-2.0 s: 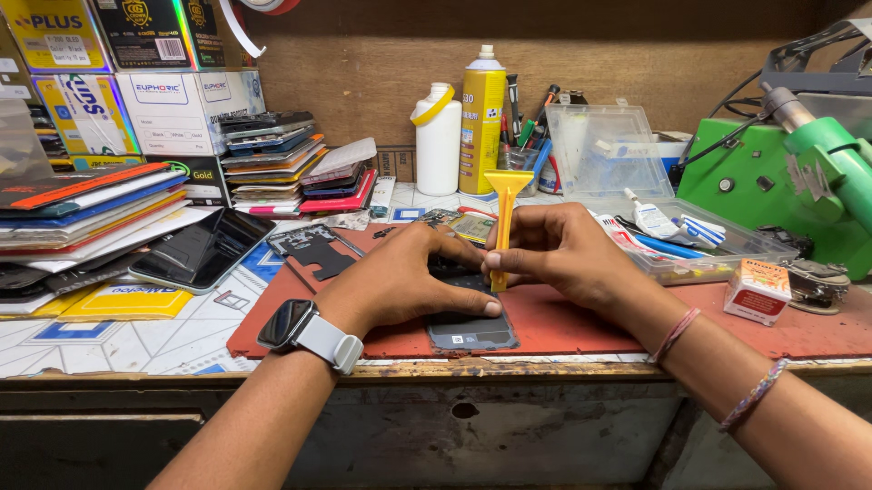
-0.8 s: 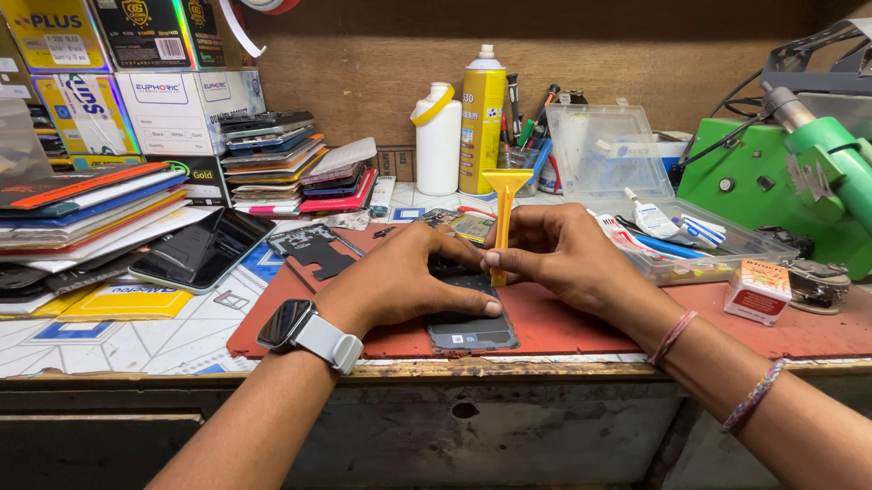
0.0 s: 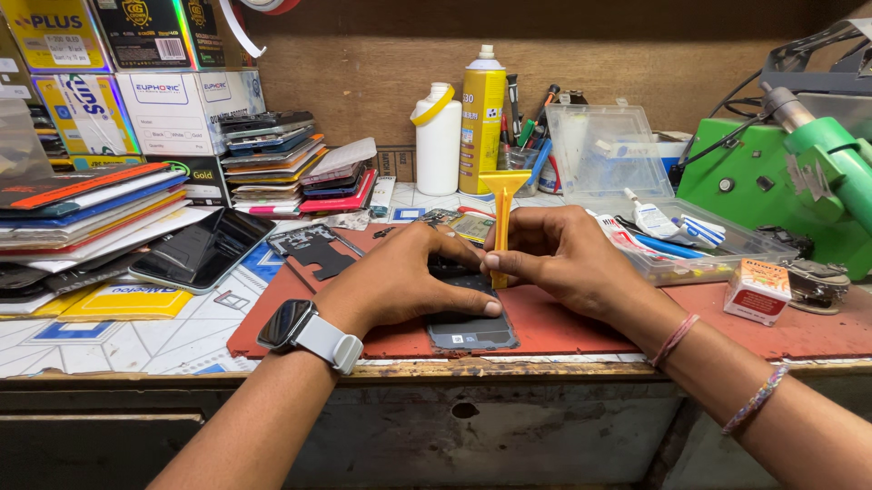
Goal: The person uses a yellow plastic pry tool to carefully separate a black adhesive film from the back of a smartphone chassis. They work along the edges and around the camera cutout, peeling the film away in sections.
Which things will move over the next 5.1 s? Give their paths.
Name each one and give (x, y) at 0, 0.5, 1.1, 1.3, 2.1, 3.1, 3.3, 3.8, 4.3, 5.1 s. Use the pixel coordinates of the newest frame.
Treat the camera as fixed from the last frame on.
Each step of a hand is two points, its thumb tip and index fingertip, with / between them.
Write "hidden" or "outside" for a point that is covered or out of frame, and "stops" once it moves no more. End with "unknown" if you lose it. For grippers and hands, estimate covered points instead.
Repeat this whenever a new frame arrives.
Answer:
yellow plastic pry tool: (501, 225) (502, 223) (500, 224) (500, 224) (499, 224) (506, 222) (519, 208) (526, 211) (539, 201) (534, 207)
left hand: (492, 315)/(484, 277) (492, 314)/(486, 276) (492, 315)/(484, 277) (492, 315)/(484, 278) (493, 314)/(484, 275) (491, 314)/(485, 274) (489, 303)/(482, 274) (471, 270)/(470, 259) (473, 277)/(490, 258) (480, 295)/(489, 287)
right hand: (490, 261)/(489, 257) (489, 259)/(487, 249) (491, 260)/(486, 253) (491, 261)/(486, 255) (491, 260)/(491, 245) (492, 256)/(494, 248) (500, 246)/(495, 233) (499, 241)/(495, 237) (519, 225)/(517, 216) (514, 228)/(507, 221)

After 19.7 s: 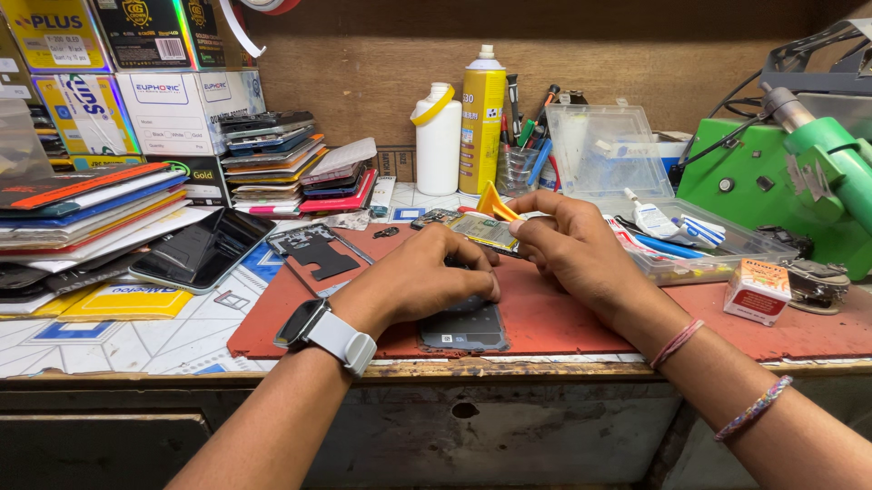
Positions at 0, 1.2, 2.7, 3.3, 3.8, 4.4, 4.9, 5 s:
yellow plastic pry tool: (515, 218) (508, 222) (518, 221) (518, 220) (511, 226) (518, 215) (525, 205) (526, 203)
dark gray phone back cover: (461, 306) (461, 306) (459, 299) (459, 299) (460, 302) (455, 259) (442, 236) (445, 239)
left hand: (491, 291)/(490, 297) (490, 287)/(490, 295) (482, 273)/(493, 261) (456, 247)/(471, 232) (473, 292)/(479, 242) (433, 211)/(416, 163) (412, 176)/(409, 176) (417, 172)/(413, 168)
right hand: (516, 230)/(501, 219) (514, 234)/(497, 226) (528, 222)/(506, 220) (529, 222)/(507, 219) (524, 235)/(501, 225) (524, 221)/(507, 206) (521, 216)/(512, 189) (522, 215)/(514, 189)

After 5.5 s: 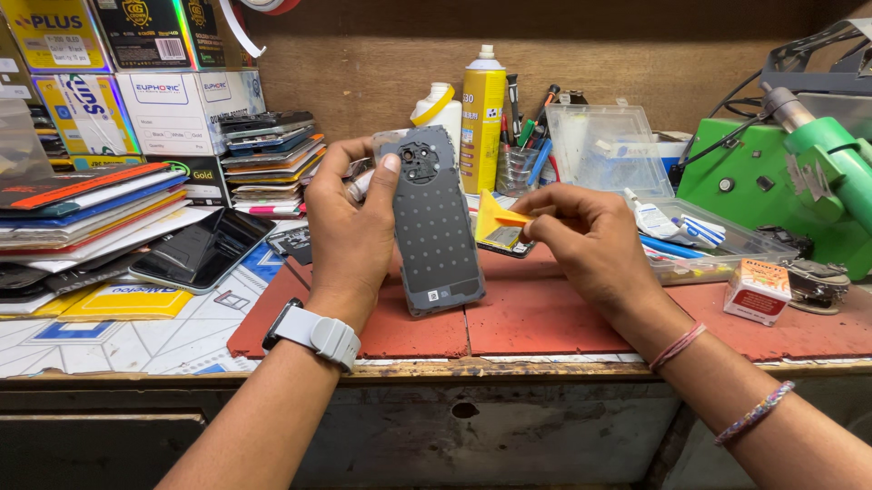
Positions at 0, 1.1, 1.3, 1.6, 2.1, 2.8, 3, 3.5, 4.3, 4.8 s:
yellow plastic pry tool: (519, 220) (522, 228) (524, 225) (531, 218) (522, 219) (536, 225) (540, 222) (525, 229) (516, 233) (511, 265)
dark gray phone back cover: (432, 223) (408, 218) (411, 219) (410, 223) (408, 226) stops
left hand: (394, 161)/(392, 156) (381, 196)/(368, 153) (391, 203)/(375, 153) (389, 204)/(380, 155) (388, 205)/(385, 156) stops
right hand: (532, 226)/(515, 215) (542, 226)/(527, 224) (542, 225)/(529, 220) (533, 223)/(537, 185) (530, 210)/(541, 164) (513, 219)/(541, 201) (513, 222)/(548, 216) (501, 243)/(522, 251) (493, 249)/(519, 260) (486, 292)/(506, 297)

